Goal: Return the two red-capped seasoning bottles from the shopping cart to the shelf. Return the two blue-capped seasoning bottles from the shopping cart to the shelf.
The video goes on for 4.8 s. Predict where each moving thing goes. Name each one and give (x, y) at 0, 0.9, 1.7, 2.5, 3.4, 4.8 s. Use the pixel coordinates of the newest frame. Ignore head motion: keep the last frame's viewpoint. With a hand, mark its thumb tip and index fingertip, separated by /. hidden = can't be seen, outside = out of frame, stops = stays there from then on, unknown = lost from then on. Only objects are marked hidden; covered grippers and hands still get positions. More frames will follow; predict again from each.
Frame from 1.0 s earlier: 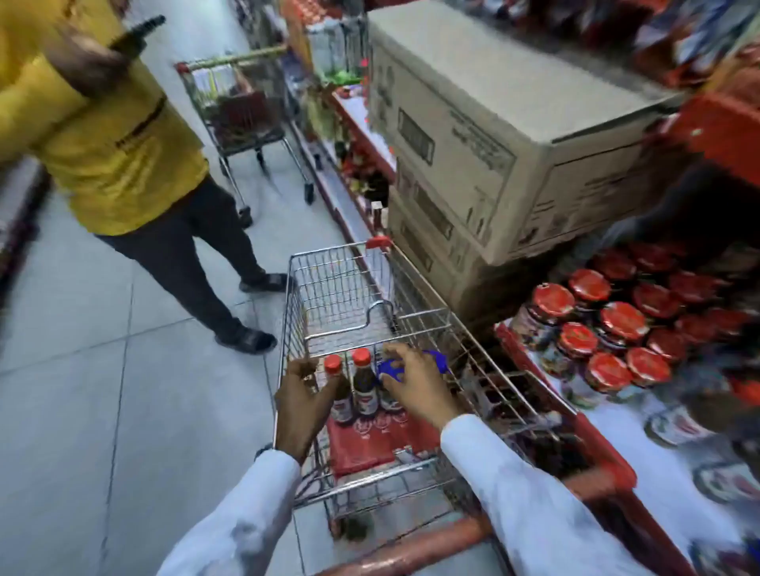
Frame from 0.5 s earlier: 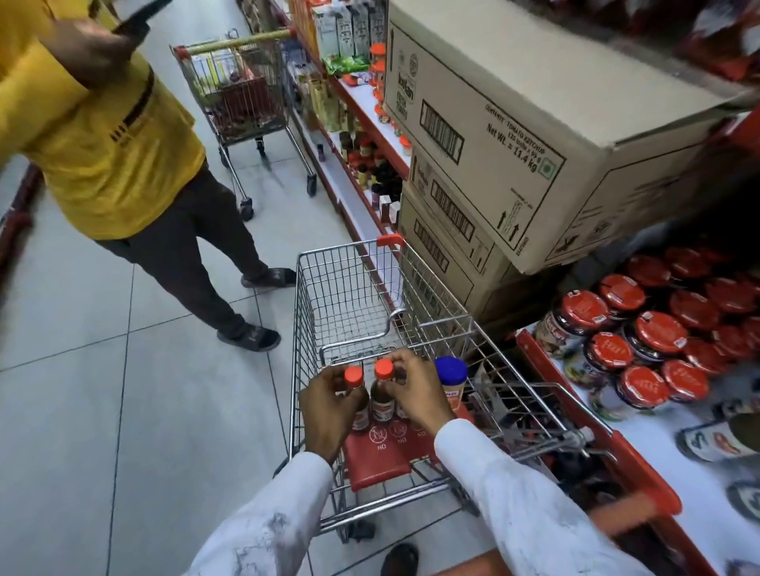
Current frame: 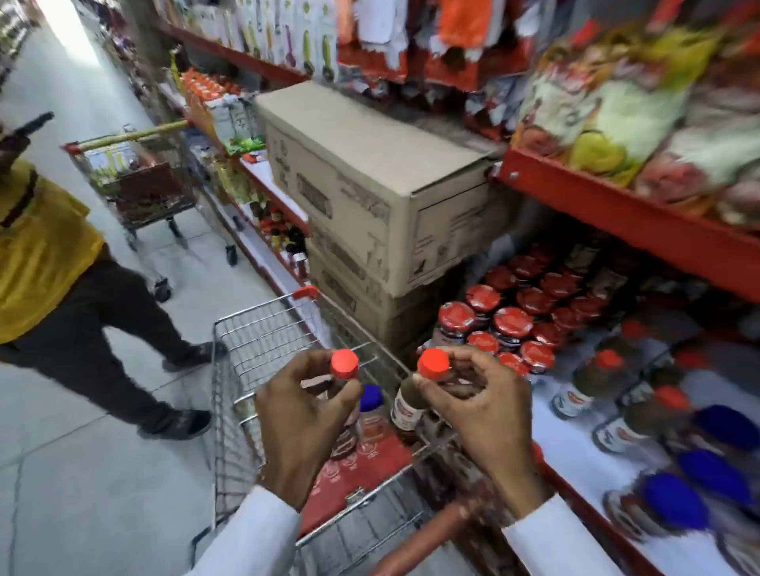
red-capped seasoning bottle: (343, 404) (584, 406) (580, 397) stops
red-capped seasoning bottle: (416, 392) (632, 441) (628, 431) stops
blue-capped seasoning jar: (370, 412) (370, 412) hidden (336, 418) (502, 410) outside
blue-capped seasoning jar: (368, 411) (368, 411) (368, 411) (373, 411) (581, 432) outside
left hand: (354, 387)/(344, 362) (616, 402)/(604, 390) (450, 400)/(441, 379) (352, 429)/(326, 420) (516, 450)/(503, 402) outside
right hand: (418, 385)/(430, 359) (647, 426)/(656, 423) (548, 425)/(560, 397) (370, 429)/(375, 395) (574, 459)/(594, 415) outside

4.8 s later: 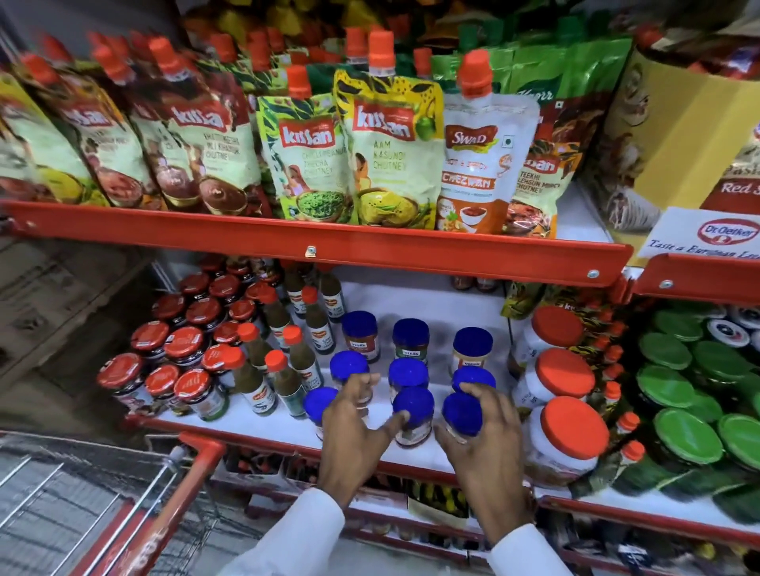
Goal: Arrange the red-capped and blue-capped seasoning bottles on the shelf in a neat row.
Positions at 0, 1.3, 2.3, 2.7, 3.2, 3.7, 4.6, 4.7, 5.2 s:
red-capped seasoning bottle: (286, 384) (286, 390) (281, 397) stops
blue-capped seasoning jar: (412, 417) (377, 419) (377, 419) (377, 419) (381, 424) (399, 417) (397, 426) stops
left hand: (408, 414)/(382, 377) (236, 376)/(240, 357) (236, 385)/(235, 368) (235, 388)/(232, 371) (267, 392)/(276, 373) (399, 428)/(396, 411) (375, 426)/(386, 382) (395, 418)/(409, 377) (454, 432)/(458, 408)
right hand: (436, 426)/(463, 388) (270, 384)/(284, 346) (259, 396)/(266, 380) (255, 400)/(264, 380) (384, 420)/(389, 392) (419, 413)/(418, 391) (437, 437)/(441, 408) (469, 441)/(476, 414) (486, 446)/(482, 406)

